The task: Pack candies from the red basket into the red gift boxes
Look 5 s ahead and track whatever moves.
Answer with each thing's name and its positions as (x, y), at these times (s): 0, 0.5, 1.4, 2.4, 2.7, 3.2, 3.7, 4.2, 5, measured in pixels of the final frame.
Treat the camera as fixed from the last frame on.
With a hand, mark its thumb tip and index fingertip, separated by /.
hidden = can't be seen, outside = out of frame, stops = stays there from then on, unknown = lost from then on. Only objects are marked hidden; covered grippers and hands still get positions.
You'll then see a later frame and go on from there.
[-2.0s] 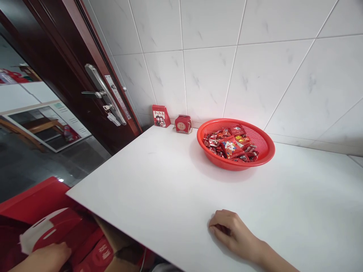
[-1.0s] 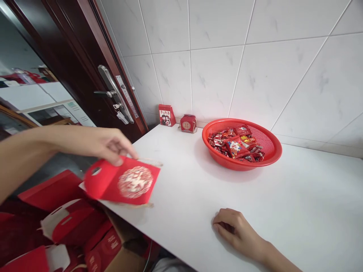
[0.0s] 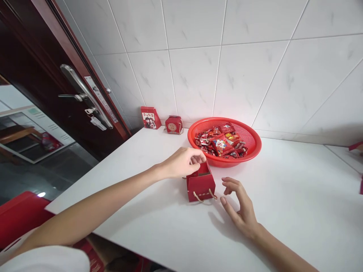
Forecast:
red candy packet with cartoon print: (221, 147) (221, 147) (221, 147) (221, 147) (221, 147) (221, 147) (221, 147) (221, 136) (221, 130)
left hand: (200, 167)/(205, 163) (196, 177)/(199, 177) (205, 187)/(213, 160) (192, 188)/(210, 167) (197, 178)/(207, 159) (203, 165)/(204, 158) (210, 139)/(213, 137) (222, 141)/(217, 139) (219, 129)/(217, 131)
right hand: (224, 195)/(222, 186) (208, 183)/(206, 177) (220, 194)/(205, 187) (214, 204)/(207, 212) (211, 209)/(211, 201) (219, 195)/(211, 180) (230, 142)/(230, 140) (221, 144)/(224, 137) (225, 136)/(222, 131)

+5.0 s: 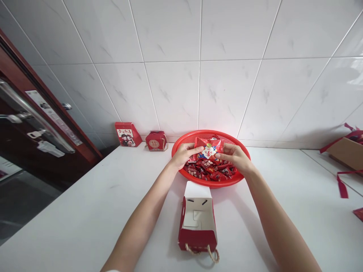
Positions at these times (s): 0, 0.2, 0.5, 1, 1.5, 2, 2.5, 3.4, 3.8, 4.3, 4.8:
red candy packet with cartoon print: (209, 149) (214, 142) (228, 138) (216, 164) (226, 142) (228, 147) (226, 151) hidden hidden hidden hidden
red candy packet with gold emblem: hidden hidden hidden hidden hidden (204, 161) (204, 160) (216, 162) stops
left hand: (207, 148)/(205, 149) (203, 144)/(202, 142) (198, 145)/(197, 142) (202, 140)/(201, 140) (204, 146)/(201, 146) (205, 153)/(206, 152) (207, 156)/(208, 154) (203, 147)/(199, 148) (202, 152)/(197, 151) (202, 155)/(196, 150) (202, 138)/(197, 142)
right hand: (214, 155)/(211, 149) (220, 146)/(219, 144) (228, 141)/(230, 141) (216, 158)/(221, 160) (228, 142)/(232, 143) (221, 149)/(223, 146) (222, 149)/(221, 142) (220, 156)/(217, 155) stops

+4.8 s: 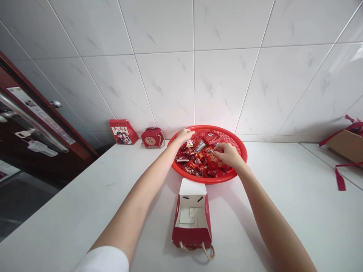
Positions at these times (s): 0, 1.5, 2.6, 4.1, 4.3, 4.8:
left hand: (199, 134)/(194, 138) (203, 156)/(199, 154) (205, 143)/(203, 143) (204, 135)/(206, 139) (200, 148)/(201, 152) (196, 159)/(198, 157)
right hand: (215, 152)/(213, 154) (215, 153)/(213, 154) (211, 144)/(215, 145) (211, 140)/(212, 140) (213, 139)/(216, 139) (214, 139)/(216, 137)

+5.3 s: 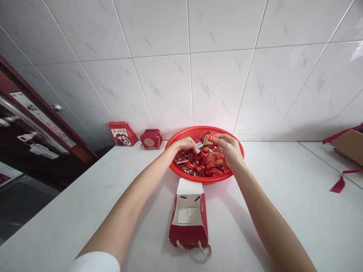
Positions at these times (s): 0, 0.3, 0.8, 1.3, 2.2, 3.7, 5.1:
bunch of small red wrapped candies: (209, 139) (209, 139) (209, 139) (210, 139) (211, 139) (206, 141) (202, 144)
left hand: (196, 152)/(197, 151) (197, 147)/(197, 145) (194, 155)/(197, 154) (196, 147)/(196, 150) (199, 149)/(199, 147) (198, 147)/(202, 141) (201, 149)/(202, 139)
right hand: (213, 139)/(215, 138) (213, 139)/(215, 138) (213, 138)/(215, 139) (216, 135)/(217, 137) (218, 134)/(218, 137) (211, 137)/(214, 138) (204, 143)/(207, 144)

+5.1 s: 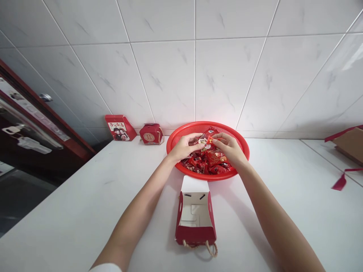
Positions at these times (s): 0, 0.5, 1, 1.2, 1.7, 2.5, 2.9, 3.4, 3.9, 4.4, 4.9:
bunch of small red wrapped candies: (206, 141) (205, 141) (214, 138) (214, 137) (214, 137) (214, 137) (216, 135) (226, 128) (203, 140) (201, 141) (211, 136)
left hand: (205, 145)/(206, 135) (205, 145)/(205, 135) (185, 140)/(190, 138) (188, 152)/(193, 145) (188, 147)/(188, 146) (198, 139)/(196, 134) (194, 136)/(191, 125) (193, 143)/(192, 138) (204, 149)/(201, 136) (199, 148)/(199, 135) (198, 139)/(199, 133)
right hand: (209, 139)/(211, 140) (209, 139)/(211, 140) (218, 133)/(219, 134) (218, 133)/(219, 134) (217, 133)/(218, 134) (217, 132)/(219, 134) (221, 131)/(223, 133) (232, 125)/(235, 127) (213, 134)/(213, 136) (210, 136)/(209, 137) (220, 132)/(220, 132)

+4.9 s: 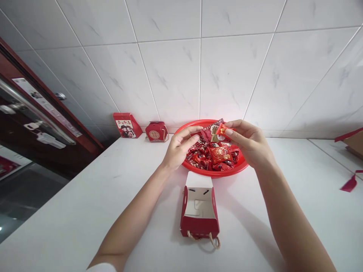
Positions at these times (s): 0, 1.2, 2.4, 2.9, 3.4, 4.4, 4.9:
red gift box with rope handles: (200, 208) (200, 208) (199, 222) (200, 219) (203, 227) (203, 222) (208, 227)
bunch of small red wrapped candies: (215, 133) (220, 157) (199, 210) (202, 209) (205, 213) (204, 221) (204, 225)
left hand: (202, 136)/(203, 130) (195, 169)/(194, 171) (176, 192)/(194, 204) (179, 195)/(195, 205) (182, 198)/(189, 211) (183, 198)/(181, 207) (187, 203)/(194, 218)
right hand: (224, 129)/(224, 129) (226, 150)/(224, 146) (205, 207)/(207, 216) (215, 205)/(213, 211) (212, 209)/(217, 222) unknown

